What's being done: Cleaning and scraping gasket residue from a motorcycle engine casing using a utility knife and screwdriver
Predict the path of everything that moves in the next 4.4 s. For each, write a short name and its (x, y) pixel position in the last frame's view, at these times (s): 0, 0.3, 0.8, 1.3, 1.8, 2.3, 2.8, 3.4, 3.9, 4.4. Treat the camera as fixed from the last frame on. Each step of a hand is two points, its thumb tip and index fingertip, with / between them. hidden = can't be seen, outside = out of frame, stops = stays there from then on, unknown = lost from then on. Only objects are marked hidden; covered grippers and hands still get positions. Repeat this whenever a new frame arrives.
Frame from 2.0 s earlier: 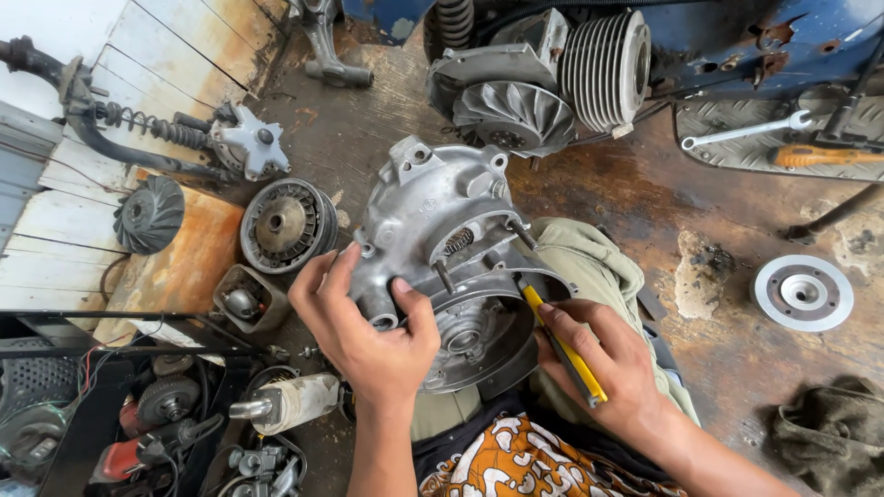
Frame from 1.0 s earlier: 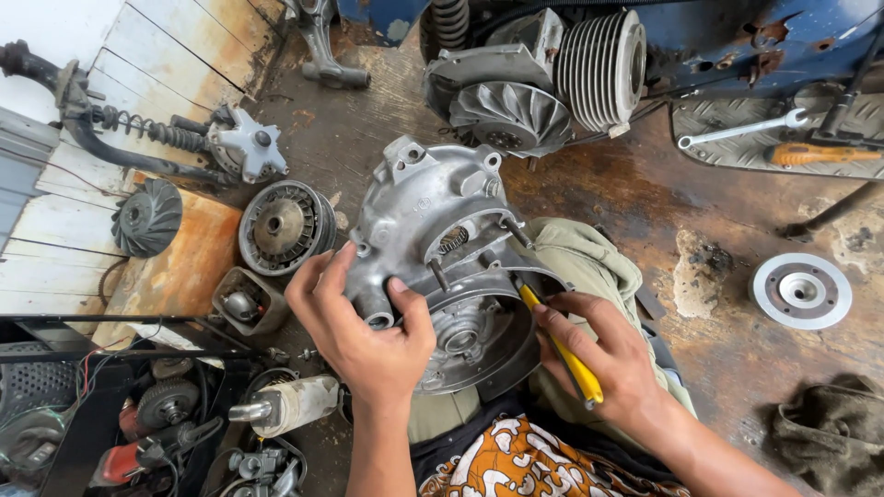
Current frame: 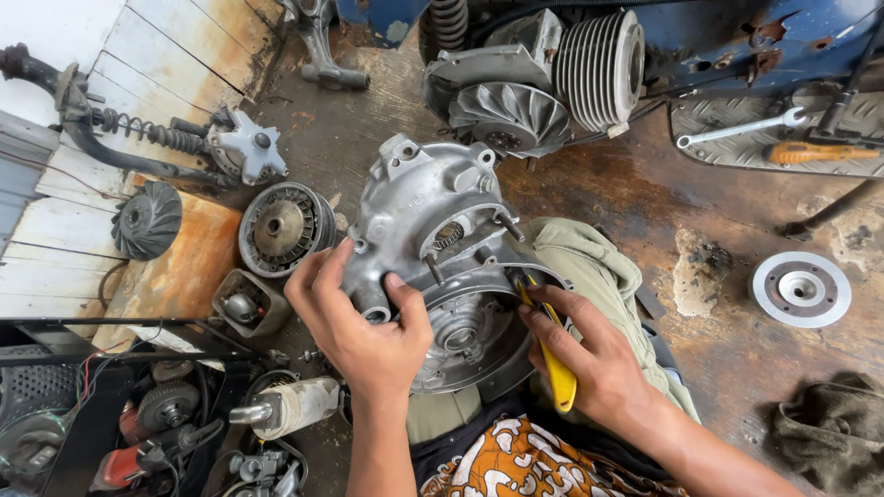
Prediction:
yellow utility knife: (548, 347) (550, 347) (551, 343) (549, 344) (551, 344) (557, 341) (553, 345) (563, 342) (563, 335) (643, 342)
left hand: (391, 284)/(348, 244) (389, 283)/(348, 244) (391, 286)/(350, 244) (390, 283)/(349, 242) (390, 283)/(350, 242) (390, 283)/(349, 242) (387, 285)/(348, 241) (385, 286)/(346, 245) (387, 281)/(348, 237) (377, 267)/(341, 226)
right hand: (530, 349)/(526, 312) (531, 350)/(525, 311) (533, 349)/(527, 307) (532, 345)/(527, 307) (532, 349)/(524, 312) (530, 342)/(531, 300) (533, 342)/(530, 309) (537, 335)/(534, 306) (542, 332)/(542, 292) (612, 327)/(623, 300)

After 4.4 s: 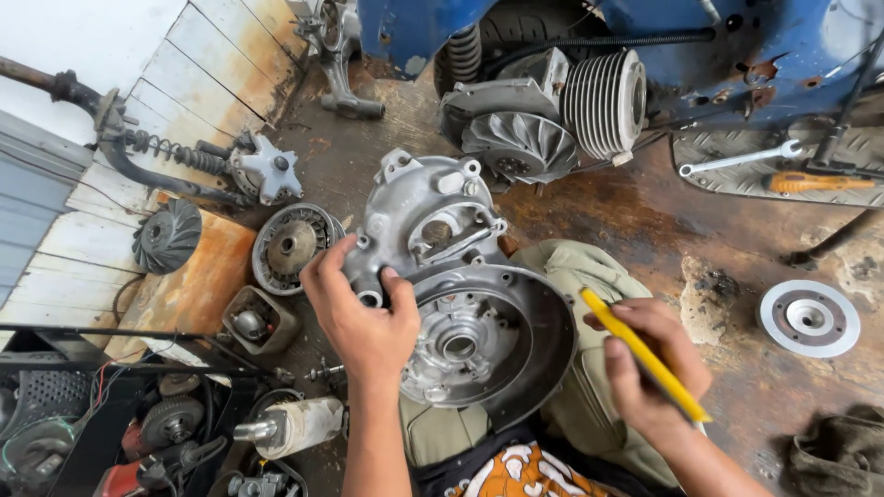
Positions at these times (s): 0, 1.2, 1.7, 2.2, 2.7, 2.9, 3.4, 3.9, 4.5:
silver aluminum engine casing: (452, 287) (435, 290) (440, 289) (435, 293) (441, 296) (456, 314) (454, 343) stops
yellow utility knife: (642, 355) (582, 355) (586, 310) (582, 300) (609, 288) (605, 286) (594, 328) (563, 329) (561, 331)
left hand: (388, 279)/(356, 240) (369, 273)/(340, 237) (380, 275)/(344, 238) (369, 258)/(345, 222) (368, 257)/(341, 223) (385, 278)/(359, 251) (376, 331)/(343, 304) (377, 338)/(343, 304) (376, 340)/(343, 304)
right hand: (613, 340)/(623, 314) (553, 337)/(565, 310) (557, 312)/(562, 289) (555, 305)/(559, 285) (582, 285)/(582, 268) (579, 283)/(580, 266) (565, 329)/(571, 307) (534, 331)/(544, 303) (535, 333)/(534, 302)

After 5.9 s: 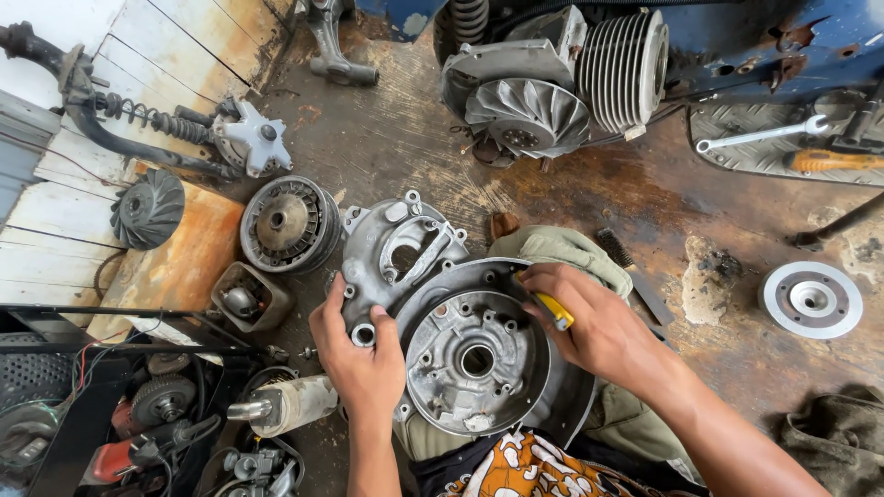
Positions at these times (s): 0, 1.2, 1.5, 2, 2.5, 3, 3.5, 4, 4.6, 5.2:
yellow utility knife: (548, 304) (548, 266) (562, 271) (571, 293) (551, 306) (665, 263) (660, 276) (608, 340) (589, 336) (585, 326)
left hand: (380, 316)/(346, 278) (379, 315)/(345, 280) (379, 316)/(345, 280) (380, 315)/(345, 279) (379, 316)/(345, 280) (374, 323)/(344, 282) (374, 321)/(344, 280) (375, 313)/(344, 278) (376, 315)/(345, 278) (407, 294)/(367, 268)
right hand: (531, 314)/(527, 284) (513, 283)/(528, 269) (530, 284)/(526, 267) (537, 305)/(547, 276) (524, 304)/(547, 301) (673, 246)/(632, 264) (647, 274)/(642, 265) (575, 336)/(590, 317) (565, 332)/(567, 306) (565, 322)/(559, 300)

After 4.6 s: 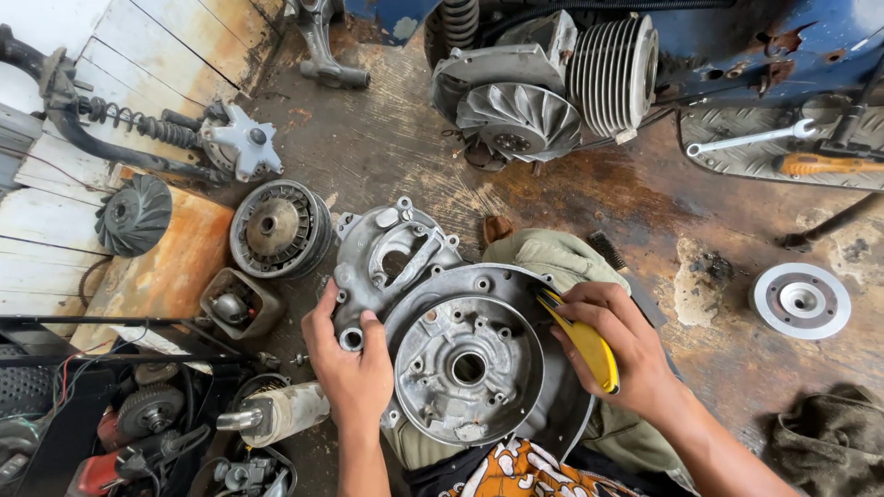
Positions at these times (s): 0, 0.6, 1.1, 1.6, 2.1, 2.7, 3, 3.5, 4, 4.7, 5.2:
yellow utility knife: (583, 341) (578, 331) (579, 317) (559, 301) (551, 273) (565, 257) (564, 256) (553, 266) (538, 272) (557, 259) (570, 282)
left hand: (369, 322)/(337, 285) (400, 300)/(359, 275) (544, 397)/(469, 290) (542, 406)/(463, 292) stops
right hand: (558, 337)/(561, 311) (558, 327)/(552, 305) (559, 324)/(556, 302) (545, 308)/(550, 293) (548, 301)/(533, 266) (538, 290)/(547, 265) (536, 290)/(543, 272) (536, 305)/(535, 275) (539, 297)/(524, 274) (537, 292)/(567, 220) (550, 294)/(598, 270)

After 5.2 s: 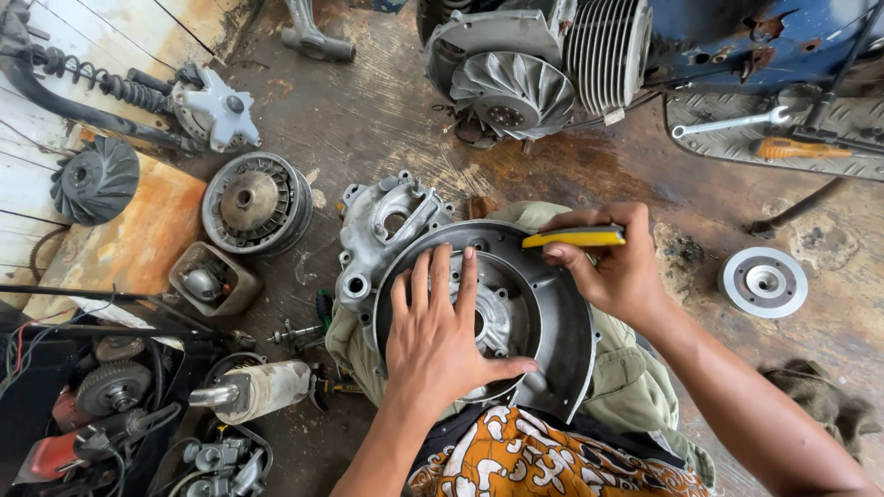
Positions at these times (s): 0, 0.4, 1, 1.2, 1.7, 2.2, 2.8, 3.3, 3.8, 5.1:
silver aluminum engine casing: (461, 295) (461, 293) (460, 291) (460, 290) (462, 290) (475, 294) (473, 291) (466, 295) (459, 288) (446, 283)
yellow utility knife: (575, 237) (591, 271) (581, 279) (576, 280) (580, 282) (682, 218) (642, 223) (631, 241) (594, 266) (562, 273)
left hand: (538, 367)/(460, 251) (539, 364)/(464, 250) (538, 362)/(463, 249) (538, 361)/(464, 251) (541, 360)/(467, 250) (549, 379)/(476, 255) (554, 374)/(480, 257) (539, 347)/(463, 255) (523, 329)/(458, 252) (520, 326)/(458, 250)
right hand: (553, 250)/(604, 224) (567, 269)/(564, 247) (555, 273)/(563, 249) (549, 275)/(556, 247) (556, 277)/(559, 250) (693, 211)/(681, 194) (655, 217)/(627, 200) (634, 241)/(617, 215) (566, 274)/(567, 246) (535, 276)/(549, 250)

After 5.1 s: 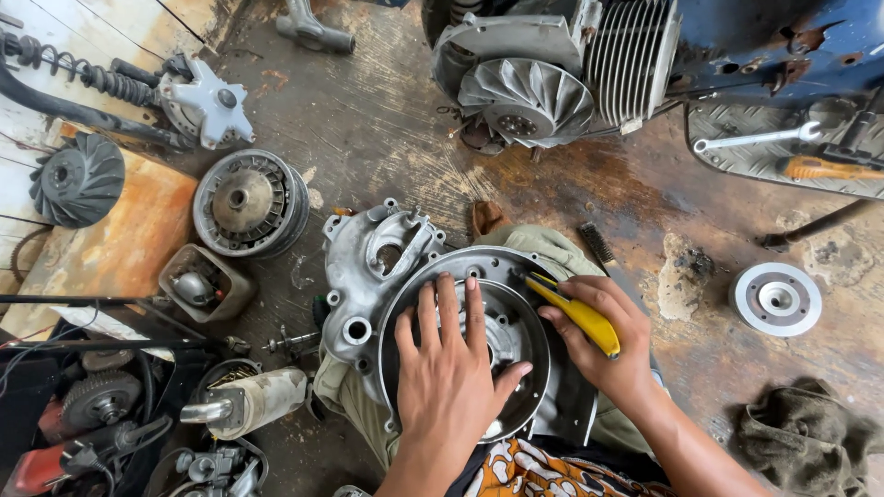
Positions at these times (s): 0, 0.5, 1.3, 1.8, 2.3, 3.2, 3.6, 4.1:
right hand: (546, 314)/(563, 287) (545, 320)/(559, 308) (532, 308)/(546, 309) (535, 312)/(543, 309) (546, 309)/(554, 305) (541, 308)/(551, 306) (553, 305)/(558, 304) (543, 308)/(549, 302)

